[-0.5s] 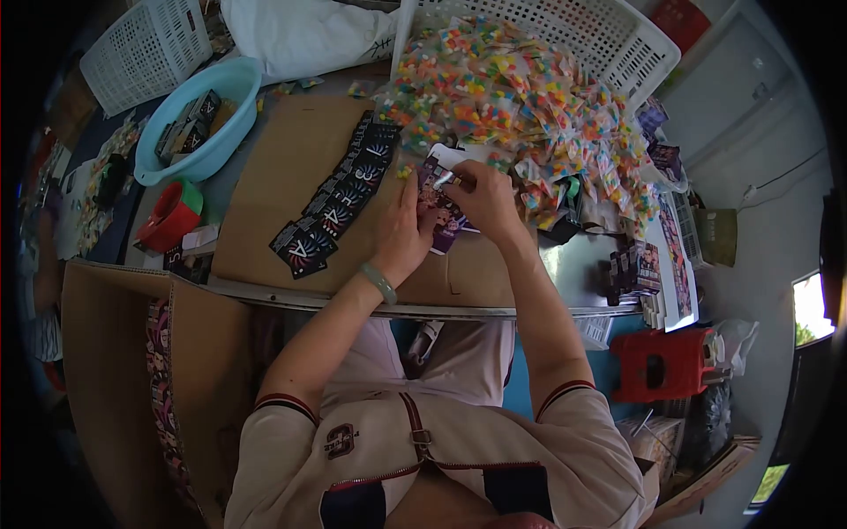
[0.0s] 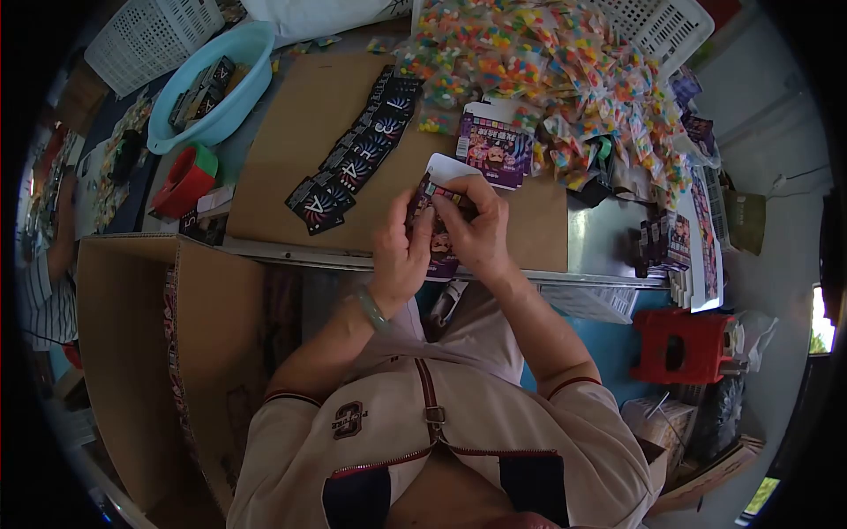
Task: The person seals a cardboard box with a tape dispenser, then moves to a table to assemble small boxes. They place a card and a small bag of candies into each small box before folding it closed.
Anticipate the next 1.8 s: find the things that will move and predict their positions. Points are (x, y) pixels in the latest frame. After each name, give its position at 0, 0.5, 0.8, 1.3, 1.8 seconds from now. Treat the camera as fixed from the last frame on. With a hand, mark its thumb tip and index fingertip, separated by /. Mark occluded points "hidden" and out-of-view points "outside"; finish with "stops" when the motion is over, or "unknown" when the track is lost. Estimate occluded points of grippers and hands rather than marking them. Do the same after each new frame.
small purple printed box: (441, 222) (423, 253) (406, 316) (407, 334) (409, 339)
left hand: (426, 207)/(420, 192) (397, 235)/(393, 203) (384, 287)/(385, 276) (387, 305)/(385, 300) (395, 309)/(399, 305)
right hand: (438, 203)/(446, 191) (442, 238)/(455, 209) (431, 296)/(433, 285) (430, 315)/(431, 310) (429, 313)/(429, 311)

